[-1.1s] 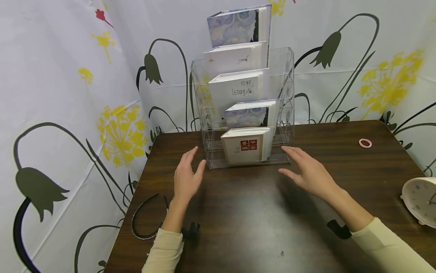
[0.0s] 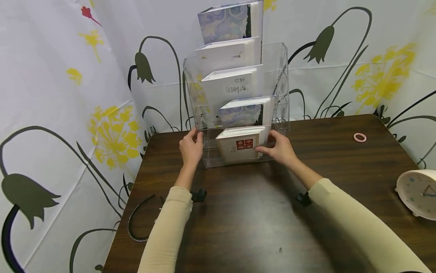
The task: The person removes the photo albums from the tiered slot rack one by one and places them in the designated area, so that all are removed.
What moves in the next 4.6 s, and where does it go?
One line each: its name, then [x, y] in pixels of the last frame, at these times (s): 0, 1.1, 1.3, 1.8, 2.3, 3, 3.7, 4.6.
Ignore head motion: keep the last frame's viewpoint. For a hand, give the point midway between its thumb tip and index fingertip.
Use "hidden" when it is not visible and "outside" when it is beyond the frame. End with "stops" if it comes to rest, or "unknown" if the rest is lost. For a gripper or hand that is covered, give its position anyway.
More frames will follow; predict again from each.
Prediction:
beige photo album with red characters: [242, 145] [239, 148] [247, 144] [313, 131] [315, 137] [317, 144] stops
right hand: [251, 144] [250, 145] [258, 143] [320, 132] unknown

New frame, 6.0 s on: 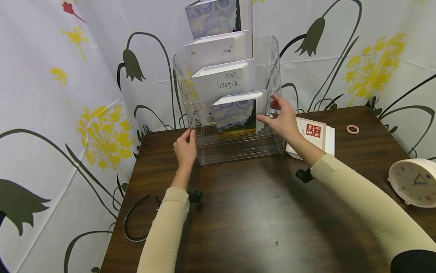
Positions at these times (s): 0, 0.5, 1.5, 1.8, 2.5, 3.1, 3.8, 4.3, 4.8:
wheat field painting photo album: [238, 115] [238, 116] [241, 112] [273, 114] [347, 175] [354, 192] [353, 195] stops
right hand: [255, 107] [248, 113] [249, 111] [279, 117] [350, 182] [359, 198] [361, 208] [363, 212] [364, 202]

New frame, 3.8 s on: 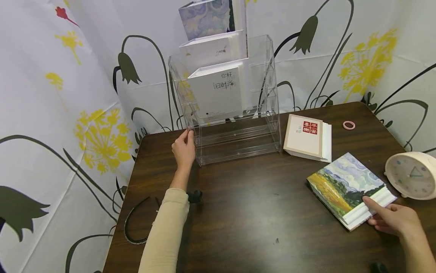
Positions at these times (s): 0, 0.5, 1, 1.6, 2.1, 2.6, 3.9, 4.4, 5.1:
white photo album with black lettering: [219, 89] [219, 89] [219, 89] [219, 89] [219, 89] [220, 88] [213, 88] [234, 77] [281, 172]
right hand: [359, 203] [361, 206] [362, 197] [284, 134] [247, 97] [234, 86] [227, 84] [249, 77] [288, 163]

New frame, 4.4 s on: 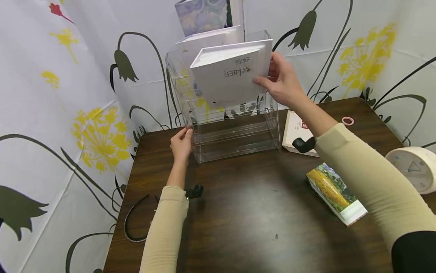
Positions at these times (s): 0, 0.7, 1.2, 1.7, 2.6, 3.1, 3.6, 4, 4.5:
white photo album with black lettering: [232, 74] [279, 169] [286, 200] stops
right hand: [246, 73] [286, 160] [289, 186] [293, 186] [293, 188] [291, 180] [280, 142] [268, 119] [262, 114]

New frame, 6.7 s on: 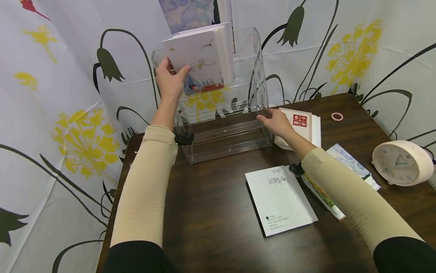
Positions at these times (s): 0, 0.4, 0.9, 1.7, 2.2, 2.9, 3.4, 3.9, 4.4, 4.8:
white photo album with tent illustration: [200, 60] [199, 59] [186, 45] [205, 188] [214, 201] [217, 206] stops
wheat field painting photo album: [195, 14] [195, 14] [195, 14] [195, 14] [195, 14] [195, 14] [195, 14] [195, 14] [195, 14] [204, 25]
left hand: [177, 62] [177, 63] [163, 54] [179, 180] [188, 194] [189, 200] [176, 188] [171, 122] [168, 53] [173, 39]

